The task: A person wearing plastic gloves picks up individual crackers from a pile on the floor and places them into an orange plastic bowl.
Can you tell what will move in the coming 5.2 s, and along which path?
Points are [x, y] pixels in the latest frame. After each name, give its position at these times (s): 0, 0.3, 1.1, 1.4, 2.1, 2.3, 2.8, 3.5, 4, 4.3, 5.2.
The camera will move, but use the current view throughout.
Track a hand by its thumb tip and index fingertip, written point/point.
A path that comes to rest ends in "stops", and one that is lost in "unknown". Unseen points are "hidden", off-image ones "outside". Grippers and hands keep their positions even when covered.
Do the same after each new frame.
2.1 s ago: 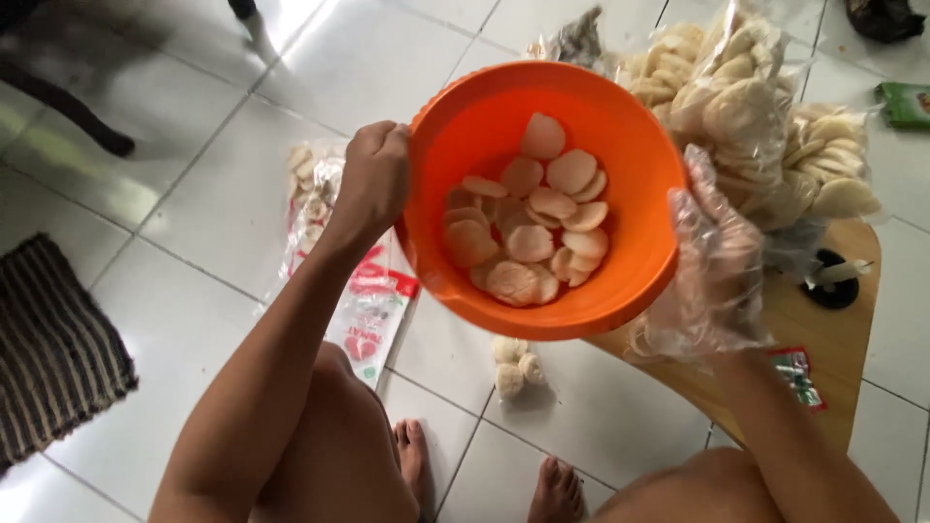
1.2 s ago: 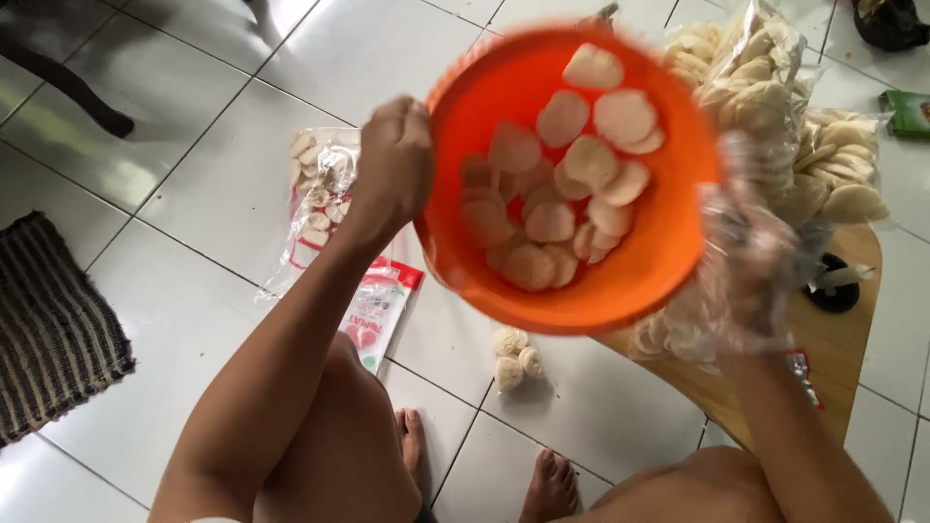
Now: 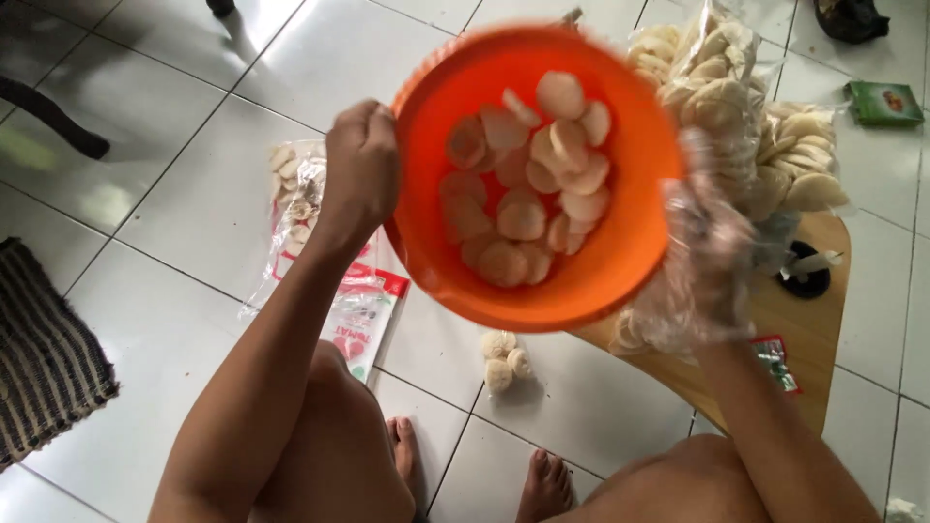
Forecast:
orange plastic bowl of crackers: [535, 177] [537, 181] [554, 167] [546, 169] [536, 184] [550, 172] [549, 173] [554, 171] [530, 195] [533, 196] [539, 190]
right hand: [669, 197]/[700, 148] [681, 187]/[705, 141] [696, 185]/[723, 137] [685, 185]/[709, 129] [674, 186]/[695, 143] [691, 184]/[716, 137] [694, 185]/[719, 131] [683, 182]/[705, 139] [666, 188]/[660, 165] [654, 188]/[678, 152] [659, 182]/[682, 152]

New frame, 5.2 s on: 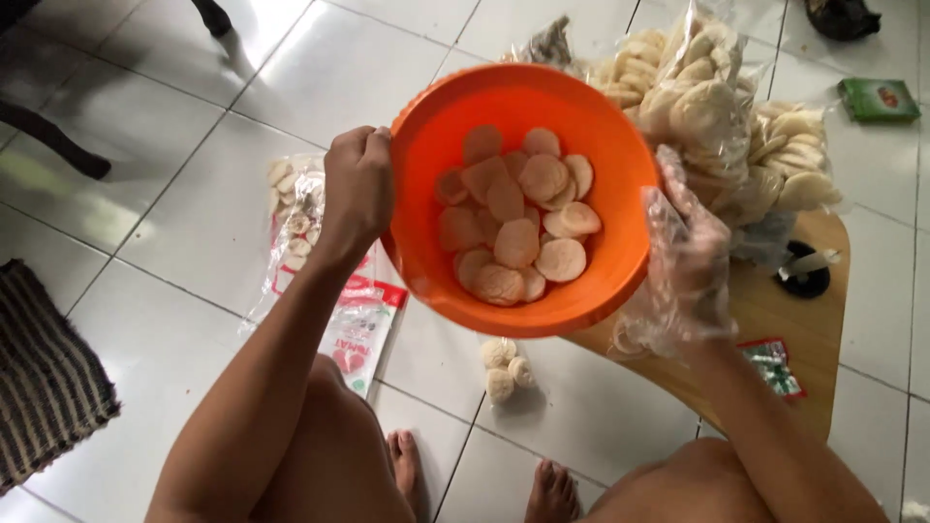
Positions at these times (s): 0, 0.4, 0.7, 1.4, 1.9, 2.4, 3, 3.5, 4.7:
orange plastic bowl of crackers: [522, 200] [537, 181] [533, 169] [533, 176] [529, 191] [520, 201] [522, 199] [524, 187] [524, 170]
right hand: [635, 189]/[655, 159] [648, 184]/[676, 144] [667, 187]/[692, 135] [667, 195]/[694, 146] [669, 192]/[693, 145] [640, 190]/[662, 150] [635, 186]/[660, 153] [661, 193]/[686, 142] [663, 186]/[681, 132]

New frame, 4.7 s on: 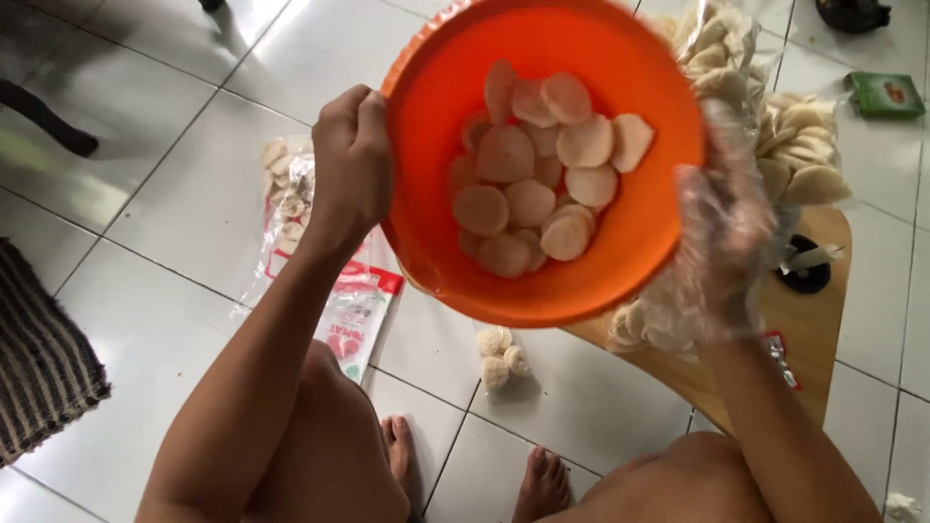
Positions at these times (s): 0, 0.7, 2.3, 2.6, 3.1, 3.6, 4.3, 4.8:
orange plastic bowl of crackers: [542, 158] [540, 176] [539, 183] [543, 183] [531, 203] [543, 181] [528, 196] [550, 174]
left hand: [378, 98]/[396, 139] [383, 103]/[402, 141] [370, 116]/[402, 150] [379, 117]/[407, 153] [391, 125]/[410, 161] [377, 110]/[401, 152] [387, 122]/[404, 164] [377, 110]/[400, 152]
right hand: [689, 180]/[710, 123] [681, 180]/[708, 138] [670, 178]/[698, 130] [667, 179]/[701, 130] [658, 195]/[680, 147] [671, 189]/[710, 137] [653, 188]/[677, 141] [683, 199]/[728, 137]

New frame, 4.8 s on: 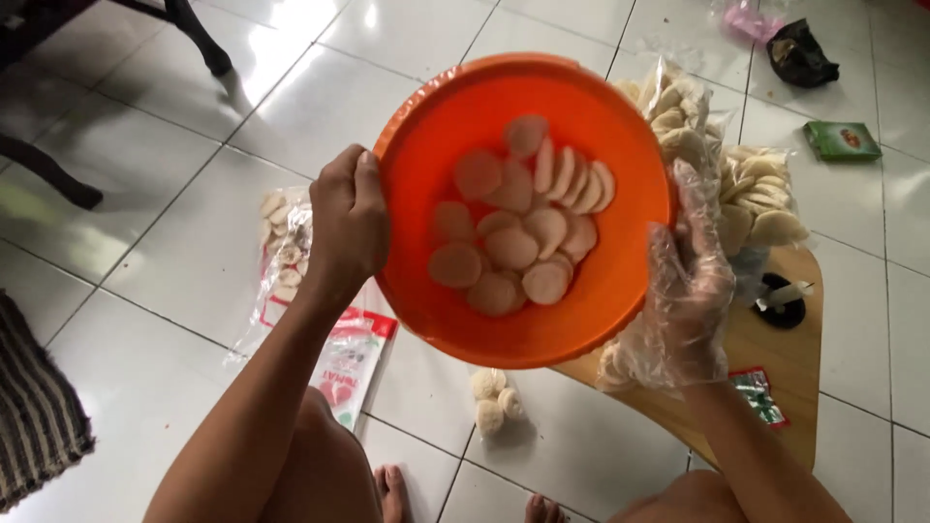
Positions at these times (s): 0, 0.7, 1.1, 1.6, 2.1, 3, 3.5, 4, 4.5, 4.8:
orange plastic bowl of crackers: [523, 211] [505, 234] [514, 228] [506, 231] [525, 212] [524, 203] [524, 205] [506, 222] [520, 206] [523, 197]
right hand: [641, 230]/[676, 175] [619, 223]/[638, 180] [636, 226]/[648, 188] [616, 218]/[640, 192] [634, 212]/[659, 186] [656, 221]/[678, 173] [653, 219]/[681, 168] [627, 215]/[647, 172] [635, 203]/[658, 166] [645, 218]/[670, 172]

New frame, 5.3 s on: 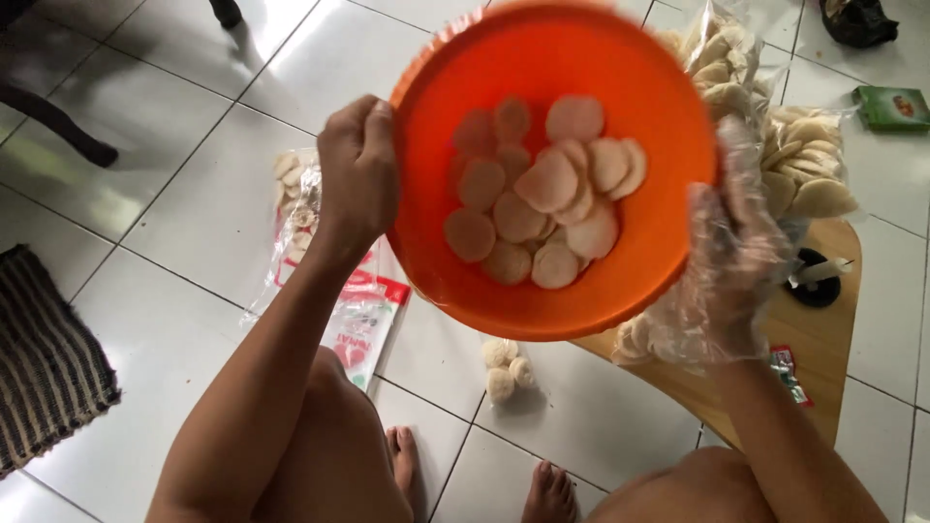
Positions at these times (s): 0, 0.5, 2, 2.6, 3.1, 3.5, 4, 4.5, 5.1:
orange plastic bowl of crackers: [552, 170] [538, 192] [555, 179] [557, 172] [556, 185] [538, 199] [550, 173] [551, 182] [559, 186]
left hand: [387, 109]/[404, 148] [396, 116]/[410, 158] [393, 114]/[410, 154] [391, 112]/[411, 150] [393, 125]/[410, 161] [394, 126]/[409, 165] [386, 114]/[400, 155] stops
right hand: [690, 189]/[723, 140] [678, 190]/[696, 148] [695, 188]/[723, 139] [699, 186]/[724, 142] [694, 193]/[723, 145] [684, 199]/[713, 151] [693, 193]/[716, 144] [697, 195]/[728, 143] [693, 194]/[719, 157]

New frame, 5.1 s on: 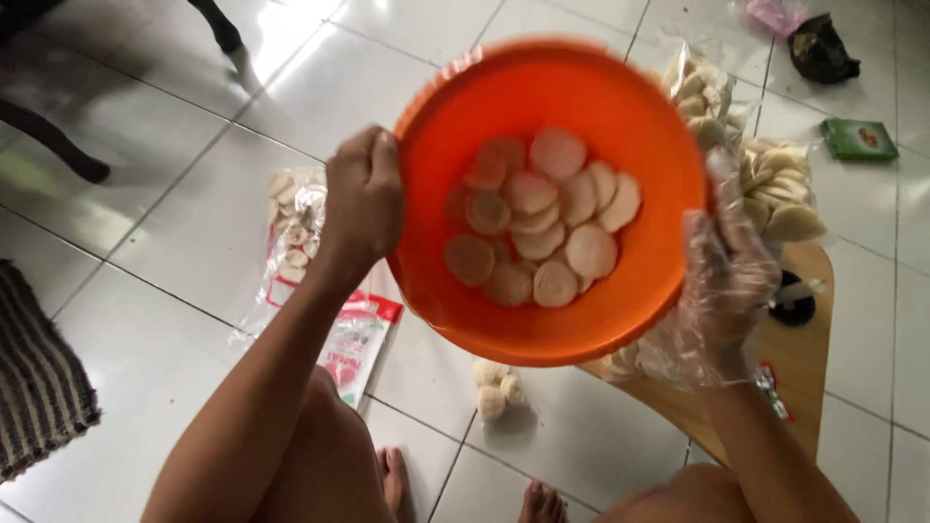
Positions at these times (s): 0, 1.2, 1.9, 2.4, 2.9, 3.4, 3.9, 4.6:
orange plastic bowl of crackers: [548, 202] [539, 199] [532, 214] [496, 222] [493, 213] [521, 236] [526, 224] [538, 202]
left hand: [386, 140]/[408, 174] [387, 141]/[402, 177] [394, 153]/[410, 186] [378, 156]/[377, 176] [370, 153]/[376, 157] [390, 170]/[402, 199] [390, 155]/[407, 187] [380, 142]/[409, 173]
right hand: [672, 210]/[694, 175] [672, 202]/[678, 174] [661, 208]/[686, 163] [614, 227]/[627, 186] [592, 227]/[618, 188] [664, 246]/[675, 205] [655, 234]/[675, 186] [664, 225]/[689, 171]

